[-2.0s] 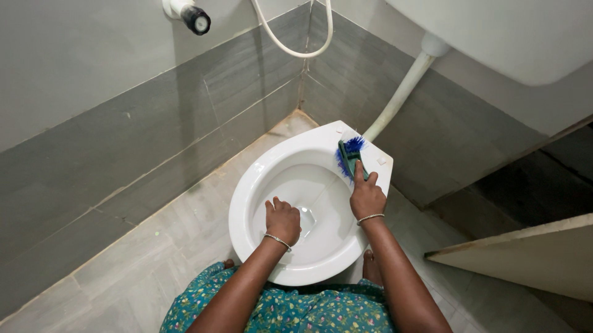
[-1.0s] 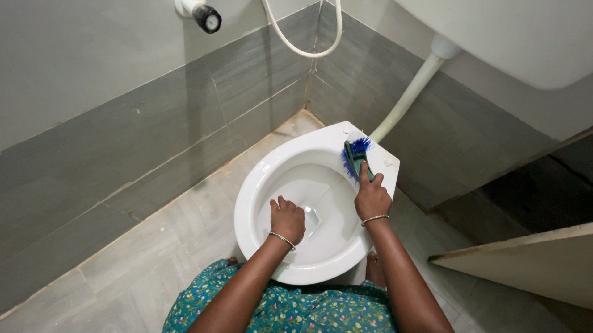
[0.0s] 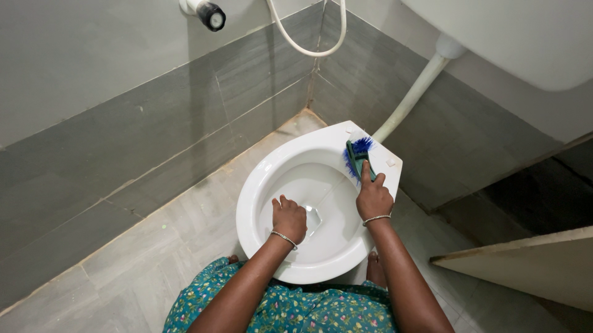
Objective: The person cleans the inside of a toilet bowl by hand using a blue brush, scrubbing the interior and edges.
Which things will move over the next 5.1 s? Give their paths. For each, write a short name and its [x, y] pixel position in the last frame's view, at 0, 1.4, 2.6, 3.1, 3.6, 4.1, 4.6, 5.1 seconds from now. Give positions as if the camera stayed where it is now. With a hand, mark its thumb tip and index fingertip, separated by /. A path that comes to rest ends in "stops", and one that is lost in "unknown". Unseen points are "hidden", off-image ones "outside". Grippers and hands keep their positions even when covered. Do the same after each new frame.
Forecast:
blue-bristled toilet brush: [361, 164] [358, 162] [276, 171] [304, 245] [350, 185] [306, 214] [300, 224] [356, 174]
left hand: [302, 227]/[296, 211] [301, 227]/[294, 210] [281, 182]/[278, 185] [271, 169]/[264, 174] [311, 217]/[301, 210] [296, 214]/[283, 208] [286, 212]/[277, 207] [287, 207]/[277, 201]
right hand: [368, 188]/[367, 161] [363, 189]/[363, 161] [297, 201]/[286, 181] [315, 245]/[298, 239] [365, 194]/[360, 188] [316, 217]/[316, 217] [313, 222]/[308, 224] [381, 182]/[363, 172]

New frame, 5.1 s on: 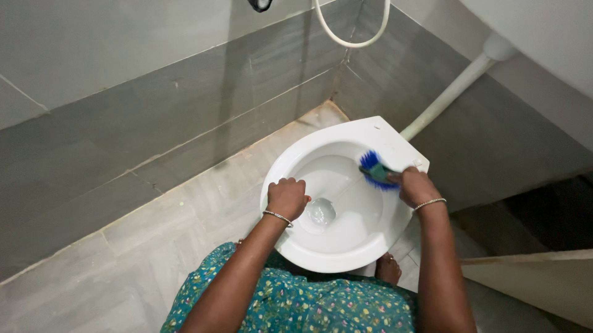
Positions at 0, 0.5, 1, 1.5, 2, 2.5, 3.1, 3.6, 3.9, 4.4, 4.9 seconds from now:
blue-bristled toilet brush: [381, 173] [360, 174] [318, 216] [356, 192] [358, 218] [349, 218] [326, 216] [337, 214] [327, 210] [322, 190] [324, 207]
right hand: [406, 183]/[387, 172] [372, 184]/[365, 182] [330, 217]/[329, 217] [368, 196]/[364, 199] [382, 215]/[379, 224] [369, 212]/[373, 223] [339, 213]/[341, 220] [355, 217]/[356, 215] [341, 214]/[342, 216] [344, 191]/[335, 192] [344, 205]/[335, 206]

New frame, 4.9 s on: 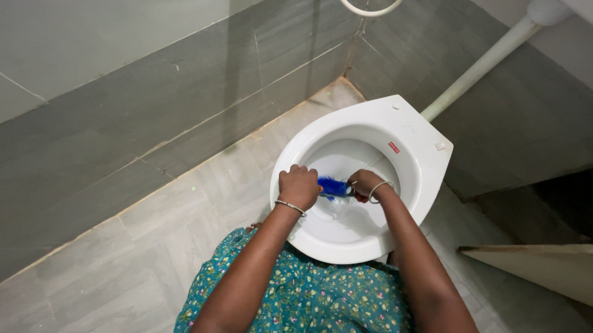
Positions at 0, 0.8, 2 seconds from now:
blue-bristled toilet brush: [337, 189] [361, 157] [365, 146]
left hand: [321, 189]/[311, 181] [323, 185]/[313, 179] [362, 165]/[360, 150]
right hand: [358, 187]/[349, 188] [379, 168]/[374, 165] [389, 187]/[396, 173]

